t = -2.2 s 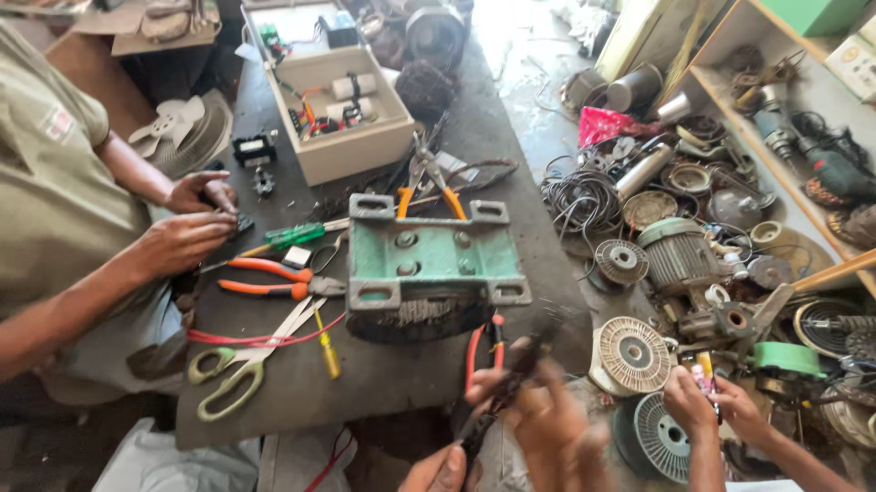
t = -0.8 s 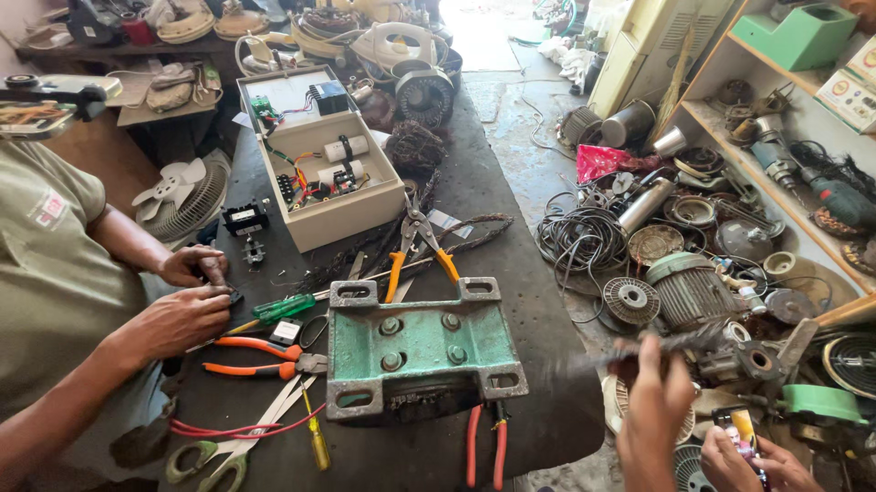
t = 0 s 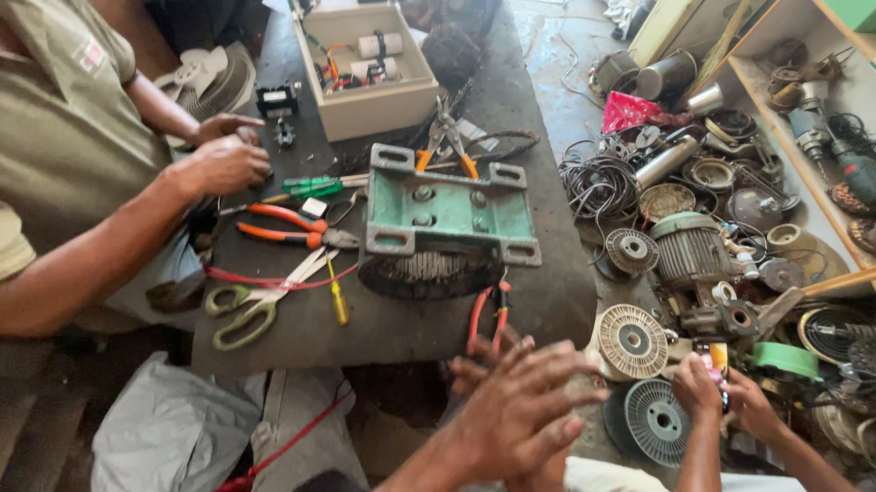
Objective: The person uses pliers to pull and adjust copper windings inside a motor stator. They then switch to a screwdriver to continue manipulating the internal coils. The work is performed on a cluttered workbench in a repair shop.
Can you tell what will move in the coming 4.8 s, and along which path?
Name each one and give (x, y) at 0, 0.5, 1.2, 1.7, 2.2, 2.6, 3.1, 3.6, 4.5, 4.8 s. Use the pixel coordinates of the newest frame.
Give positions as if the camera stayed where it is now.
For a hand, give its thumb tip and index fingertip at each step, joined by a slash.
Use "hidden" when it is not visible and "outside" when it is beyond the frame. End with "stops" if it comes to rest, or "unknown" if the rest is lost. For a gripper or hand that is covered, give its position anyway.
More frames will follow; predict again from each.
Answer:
green motor stator housing: (445, 225) (445, 225) (452, 234) (469, 228) (493, 291) (437, 329) (463, 385) (497, 353) (467, 307) (433, 293)
red-handled pliers: (490, 307) (490, 307) (481, 306) (529, 310) (587, 211) (544, 291) (633, 406) (655, 286) (617, 295) (579, 307)
left hand: (580, 424)/(599, 380) (392, 363)/(441, 327) (440, 164)/(415, 131) (458, 174)/(443, 137) (470, 251)/(448, 193) (390, 344)/(364, 329) (376, 415)/(368, 404) (465, 392)/(460, 387) (498, 340)/(488, 332) (395, 316)/(382, 306)
right hand: (709, 368)/(684, 344) (710, 358)/(685, 333) (579, 318)/(582, 303) (534, 315)/(534, 314) (595, 244)/(590, 221) (567, 341)/(584, 316) (676, 355)/(662, 341) (660, 348)/(646, 330) (691, 362)/(674, 338) (690, 359)/(675, 337)

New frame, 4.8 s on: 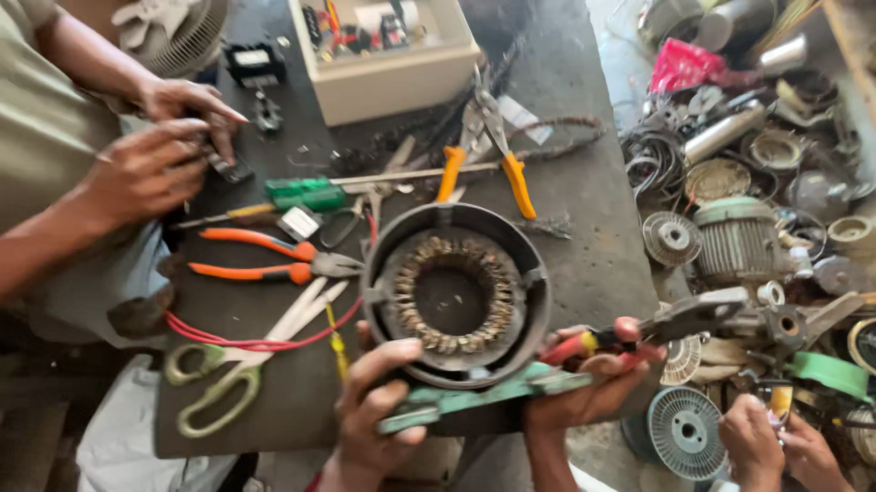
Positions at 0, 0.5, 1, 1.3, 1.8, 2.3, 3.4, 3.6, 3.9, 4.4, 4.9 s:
green motor stator housing: (456, 312) (457, 316) (461, 286) (466, 289) (475, 315) (481, 307) (489, 381) (489, 381) (489, 381) (497, 353) (499, 350)
red-handled pliers: (632, 342) (650, 289) (700, 276) (682, 247) (665, 227) (722, 266) outside outside outside (675, 461) (618, 422)
left hand: (420, 421)/(401, 385) (370, 350)/(382, 338) (401, 222)/(418, 189) (396, 238)/(419, 206) (415, 262)/(393, 224) (472, 224)/(501, 204) outside outside outside (461, 280)/(433, 243) (455, 284)/(438, 260)
right hand: (759, 411)/(739, 376) (614, 330)/(639, 310) (616, 281)/(650, 291) (617, 266)/(641, 281) (625, 258)/(645, 266) (683, 254)/(698, 261) outside outside outside outside/(772, 426) outside/(685, 372)

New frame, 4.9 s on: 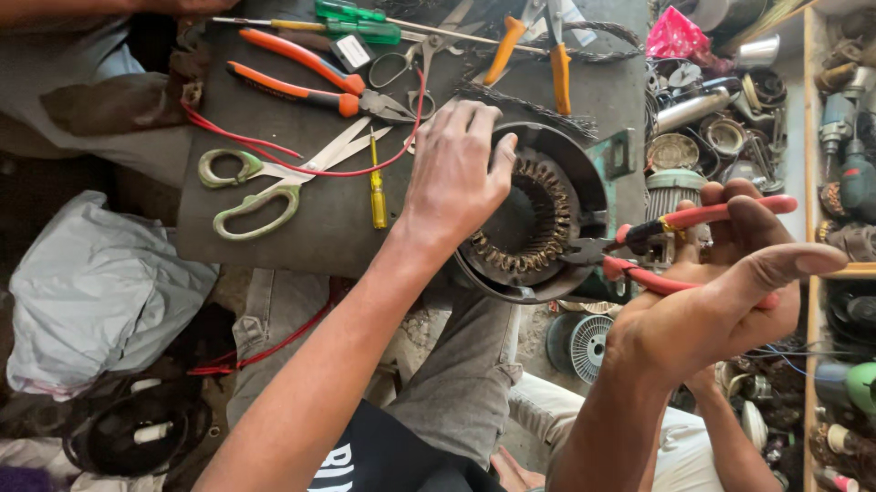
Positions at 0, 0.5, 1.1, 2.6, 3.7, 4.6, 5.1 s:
red-handled pliers: (657, 249) (653, 237) (621, 204) (695, 310) (691, 305) (710, 326) (718, 342)
small strip of slot insulation: hidden hidden hidden hidden (525, 234) (526, 235) (506, 352)
left hand: (511, 141)/(495, 117) (510, 144)/(496, 125) (504, 119)/(493, 119) (533, 241)/(534, 234) (495, 234)/(506, 225) (493, 245)/(522, 225) (474, 380)/(473, 351)
right hand: (817, 275)/(719, 215) (691, 311)/(674, 278) (685, 329)/(671, 303) outside/(821, 317) outside/(828, 306) outside/(857, 343) outside/(866, 363)

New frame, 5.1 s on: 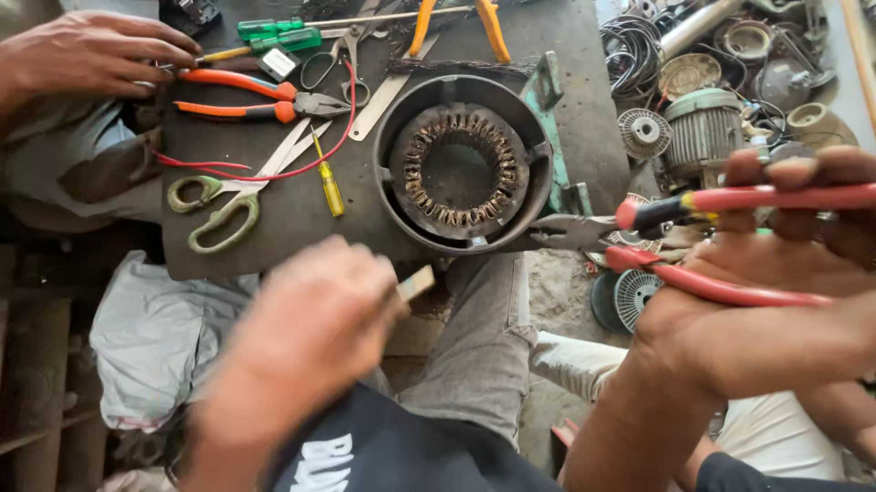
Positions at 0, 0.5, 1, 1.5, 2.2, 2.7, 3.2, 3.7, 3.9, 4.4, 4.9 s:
green motor stator housing: (465, 167) (465, 167) (465, 167) (467, 162) (459, 161) (459, 161) (464, 159) (459, 158) (459, 160) (441, 160) (459, 159)
red-handled pliers: (664, 235) (651, 215) (592, 149) (545, 142) (612, 166) (607, 160) (608, 165) (564, 149) (551, 150) (583, 91) (606, 157)
left hand: (389, 316)/(377, 288) (421, 338)/(394, 318) (450, 212)/(415, 226) (459, 152)/(450, 137) (445, 125)/(443, 107) (436, 118)/(434, 84) (441, 120)/(442, 110) (443, 124)/(444, 117) (446, 126)/(442, 118) (406, 113)/(412, 62) (436, 120)/(440, 102)
right hand: outside/(823, 213) outside/(809, 194) (771, 143)/(669, 83) (662, 145)/(615, 98) (828, 129)/(749, 119) (807, 164)/(722, 151) (858, 157)/(739, 122) (742, 126)/(665, 92) (672, 105)/(648, 110) (835, 47)/(730, 58) (843, 121)/(737, 96)

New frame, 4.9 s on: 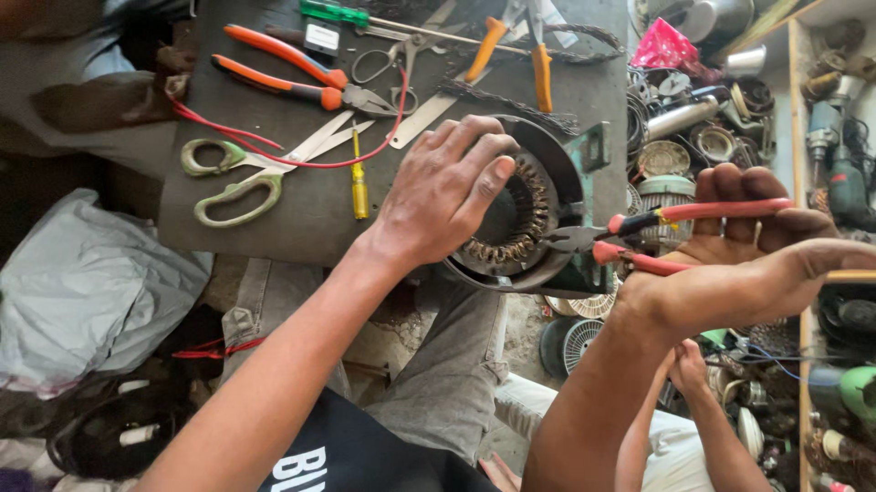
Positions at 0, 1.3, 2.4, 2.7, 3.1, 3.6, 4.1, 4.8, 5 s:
red-handled pliers: (641, 238) (642, 219) (616, 237) (581, 208) (671, 265) (681, 319) (680, 300) (642, 231) (630, 222)
left hand: (507, 165)/(507, 147) (509, 185)/(506, 154) (499, 196)/(498, 178) (496, 180)/(496, 144) (500, 217)/(519, 199) (530, 236)/(531, 228) (517, 233)/(534, 217) (521, 218)/(512, 211) (521, 217)/(508, 211)
right hand: (864, 271)/(768, 219) (862, 214)/(745, 185) (793, 269)/(723, 226) (776, 226)/(688, 183) (853, 303)/(747, 264) (866, 390)/(743, 322) outside/(767, 282) (835, 280)/(735, 202) (809, 268)/(715, 192)

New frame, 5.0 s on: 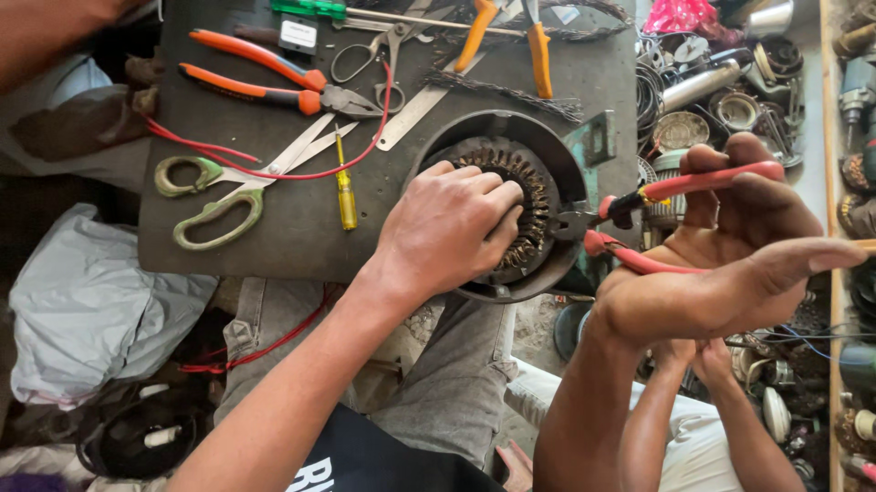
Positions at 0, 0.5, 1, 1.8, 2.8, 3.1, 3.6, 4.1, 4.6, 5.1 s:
red-handled pliers: (635, 221) (624, 219) (619, 221) (660, 245) (587, 266) (646, 234) (684, 263) (629, 224) (599, 224) (705, 271)
left hand: (516, 216)/(503, 211) (515, 215)/(501, 212) (513, 204)/(500, 203) (508, 226)/(524, 202) (499, 215)/(492, 202) stops
right hand: (848, 277)/(734, 183) (808, 268)/(711, 181) (794, 241)/(750, 190) outside/(797, 230) (687, 326)/(675, 278) (865, 271)/(762, 248) outside/(835, 251) (852, 282)/(745, 187) (761, 254)/(681, 199) outside/(809, 268)

